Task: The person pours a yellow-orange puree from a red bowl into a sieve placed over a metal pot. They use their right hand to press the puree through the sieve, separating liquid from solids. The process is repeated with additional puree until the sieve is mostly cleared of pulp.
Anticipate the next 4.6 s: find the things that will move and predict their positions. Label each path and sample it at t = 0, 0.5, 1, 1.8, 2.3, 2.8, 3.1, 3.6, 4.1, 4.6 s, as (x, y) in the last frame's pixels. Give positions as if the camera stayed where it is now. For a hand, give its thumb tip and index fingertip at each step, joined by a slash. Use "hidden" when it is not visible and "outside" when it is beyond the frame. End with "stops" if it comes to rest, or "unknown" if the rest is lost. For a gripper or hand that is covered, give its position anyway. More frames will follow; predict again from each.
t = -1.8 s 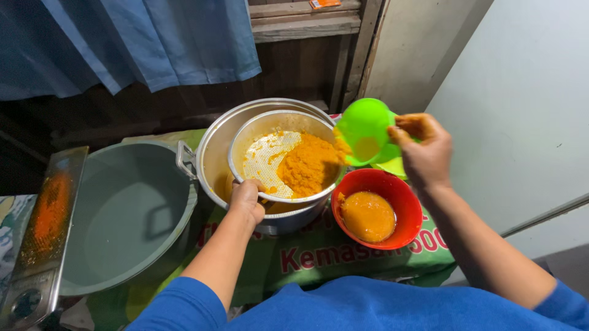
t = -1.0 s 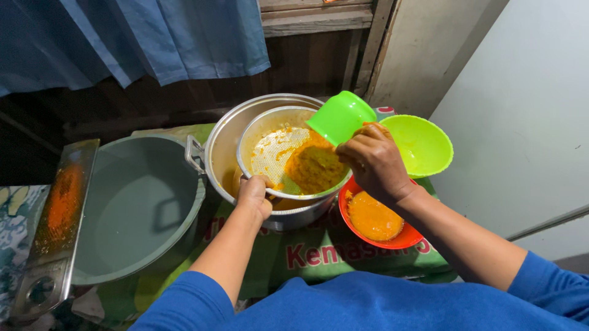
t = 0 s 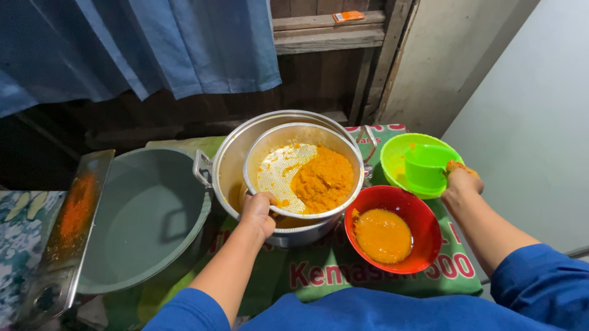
green plastic measuring cup: (428, 167) (419, 175) (410, 171) stops
right hand: (452, 163)/(455, 163) (438, 182)/(444, 181) (382, 248)/(378, 236) (389, 225)/(388, 210) (359, 248)/(353, 240) (399, 267)/(404, 265) (398, 222)/(392, 212) (391, 246)/(381, 241) (376, 227)/(377, 218) (386, 270)/(396, 267)

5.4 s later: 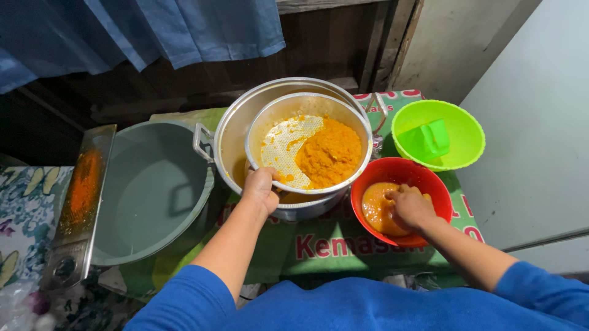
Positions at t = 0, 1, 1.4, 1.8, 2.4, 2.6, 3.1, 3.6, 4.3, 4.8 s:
red plastic bowl: (401, 202) (399, 208) (434, 195) (451, 109) (349, 88) (338, 89) (316, 91) (306, 95) (304, 102) (332, 87)
right hand: (394, 208)/(390, 197) (418, 230)/(421, 249) (471, 210)/(485, 237) (494, 126)/(493, 153) (399, 98)/(414, 117) (391, 103)/(405, 113) (358, 92)/(377, 110) (349, 98)/(363, 113) (345, 102)/(362, 116) (378, 105)/(386, 119)

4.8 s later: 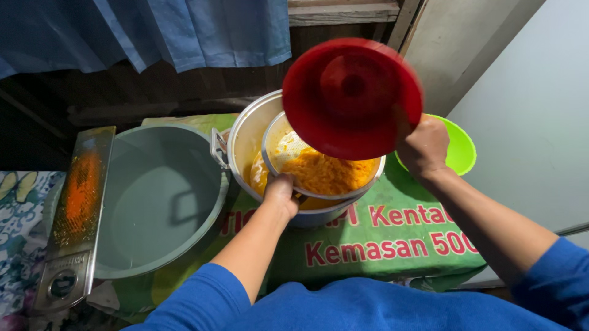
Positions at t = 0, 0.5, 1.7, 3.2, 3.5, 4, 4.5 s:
red plastic bowl: (352, 98) (476, 135) (404, 214) stops
right hand: (399, 116)/(404, 129) (469, 174)/(459, 179) (404, 217)/(416, 234) (405, 214)/(403, 203) (391, 244)/(385, 240) (386, 228)/(390, 226) (384, 239)/(383, 239)

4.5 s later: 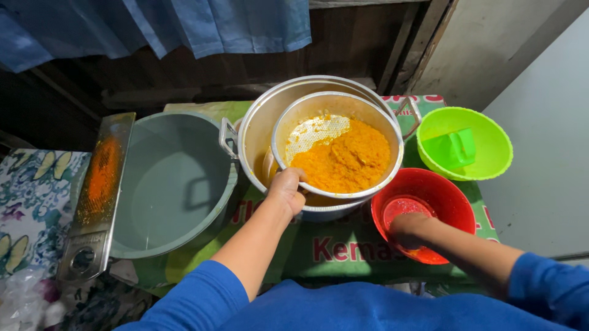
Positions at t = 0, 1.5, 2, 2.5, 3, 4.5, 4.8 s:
red plastic bowl: (423, 215) (423, 215) (423, 215) (423, 215) (425, 210) (403, 71) (401, 80)
right hand: (401, 238)/(400, 237) (422, 228)/(421, 226) (389, 130)/(388, 123) (441, 158)/(460, 174) (450, 229)/(450, 256) (465, 88)/(469, 113) (460, 97)/(462, 121)

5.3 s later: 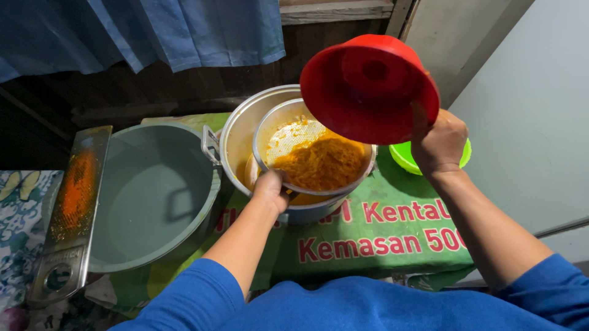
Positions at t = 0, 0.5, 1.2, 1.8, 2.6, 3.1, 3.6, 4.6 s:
red plastic bowl: (369, 90) (442, 170) (398, 209) (393, 210) stops
right hand: (413, 102)/(422, 126) (464, 203)/(453, 217) (422, 225)/(428, 253) (332, 149)/(336, 129) (319, 132)/(321, 132) (318, 132)/(316, 134) (327, 109)/(319, 116) (304, 120)/(320, 127)

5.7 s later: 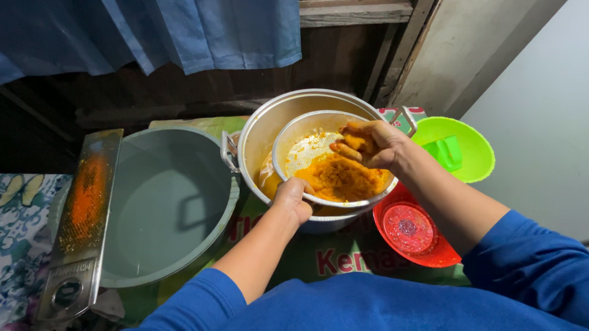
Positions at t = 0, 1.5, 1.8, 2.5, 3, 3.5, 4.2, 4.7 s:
right hand: (350, 126)/(343, 128) (337, 136)/(342, 135) (357, 107)/(340, 128) (323, 132)/(350, 133) (329, 122)/(349, 133) (336, 133)/(343, 136) (336, 147)/(351, 147) (335, 137)/(355, 137)

